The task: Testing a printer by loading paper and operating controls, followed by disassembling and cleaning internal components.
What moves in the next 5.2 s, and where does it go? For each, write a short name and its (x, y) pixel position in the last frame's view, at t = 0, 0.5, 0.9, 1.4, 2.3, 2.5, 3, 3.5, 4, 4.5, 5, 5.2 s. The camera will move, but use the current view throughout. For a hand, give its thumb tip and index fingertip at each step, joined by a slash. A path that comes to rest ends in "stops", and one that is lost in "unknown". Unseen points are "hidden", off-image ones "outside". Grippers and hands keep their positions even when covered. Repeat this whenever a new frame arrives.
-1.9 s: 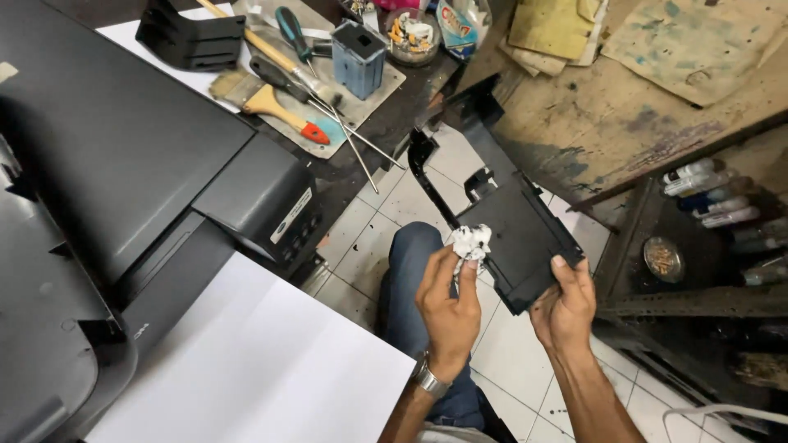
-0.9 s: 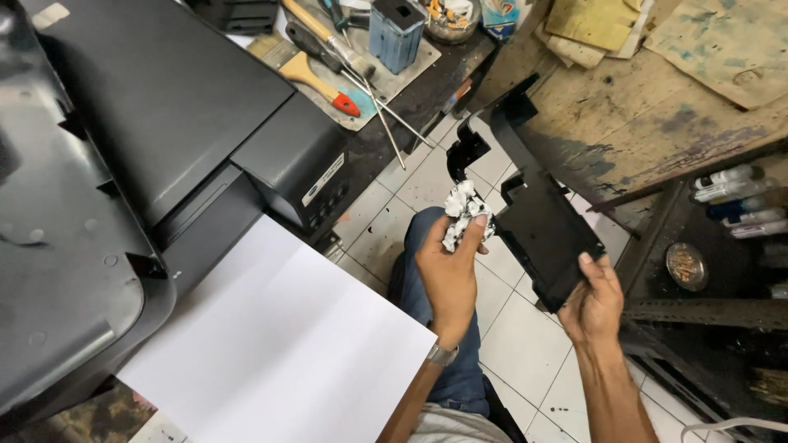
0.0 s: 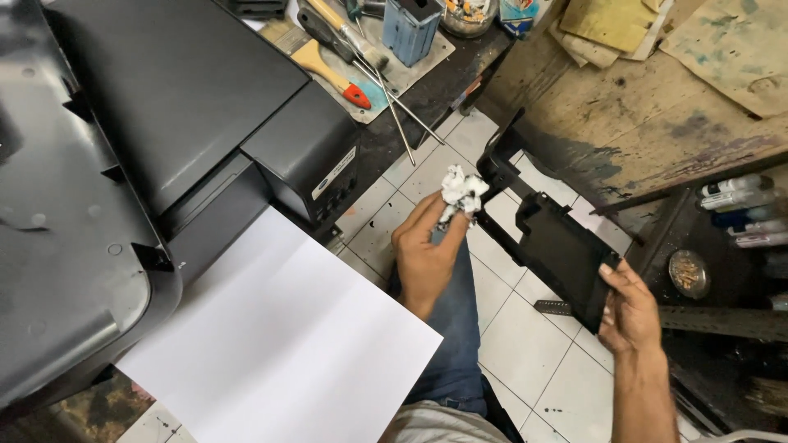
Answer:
black plastic printer side cover: (563, 251) (575, 255) (582, 261) (592, 263) (589, 270) (590, 263) (613, 228) (591, 249) (619, 244) (624, 246) (591, 248) (589, 249)
crumpled ink-stained white tissue: (462, 192) (453, 211) (427, 203) (494, 209) (477, 205) (493, 206) (513, 241) (480, 229) (471, 225) (468, 220) (512, 212) (500, 221)
left hand: (465, 210)/(460, 187) (457, 223)/(455, 220) (436, 216)/(441, 208) (468, 222)/(482, 193) (481, 218)/(481, 195) (498, 225)/(494, 198) (496, 239)/(500, 227) (471, 240)/(482, 221) (473, 228)/(473, 215) (467, 224)/(468, 207) (504, 221)/(520, 200) (488, 229)/(502, 208)
right hand: (602, 271)/(618, 273) (619, 253)/(619, 249) (623, 258)/(626, 268) (645, 256)/(647, 248) (618, 269)/(621, 254) (632, 257)/(639, 245) (654, 258)/(678, 246) (610, 259)/(615, 243) (656, 261)/(657, 242) (675, 263)/(664, 254) (647, 254)/(633, 254) (653, 255)/(632, 249)

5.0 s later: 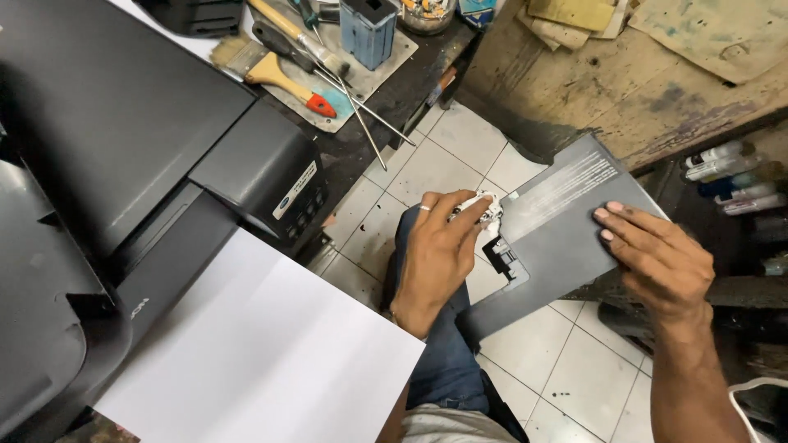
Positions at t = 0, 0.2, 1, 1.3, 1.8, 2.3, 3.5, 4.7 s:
black plastic printer side cover: (564, 240) (561, 242) (566, 236) (567, 235) (580, 229) (582, 229) (577, 213) (554, 249)
crumpled ink-stained white tissue: (483, 210) (472, 220) (490, 228) (497, 237) (487, 234) (478, 229) (443, 189) (483, 230)
left hand: (476, 221)/(489, 198) (461, 229)/(472, 208) (484, 242)/(491, 224) (495, 240)/(491, 229) (483, 242)/(480, 225) (473, 238)/(471, 222) (440, 194)/(438, 178) (480, 233)/(475, 223)
right hand: (618, 241)/(605, 242) (623, 243)/(604, 237) (621, 245)/(603, 250) (624, 256)/(605, 247) (636, 241)/(622, 247) (643, 248)/(629, 252) (590, 259)/(624, 281) (577, 264)/(572, 257)

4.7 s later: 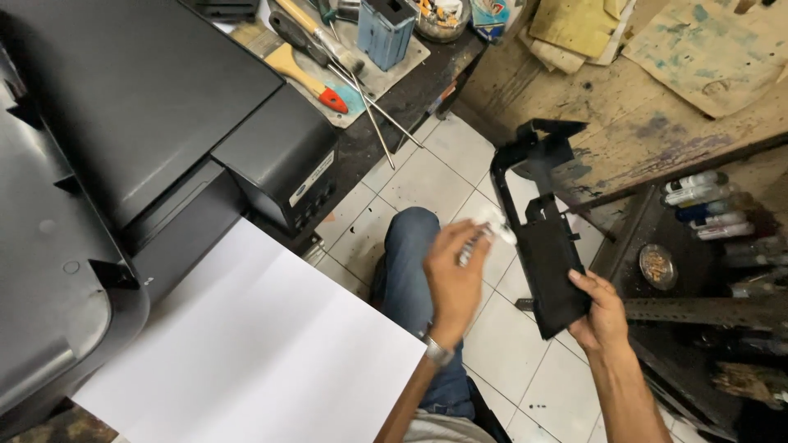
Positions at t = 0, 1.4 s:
crumpled ink-stained white tissue: (490, 230) (460, 210)
left hand: (487, 232)/(483, 222) (461, 203)/(462, 197)

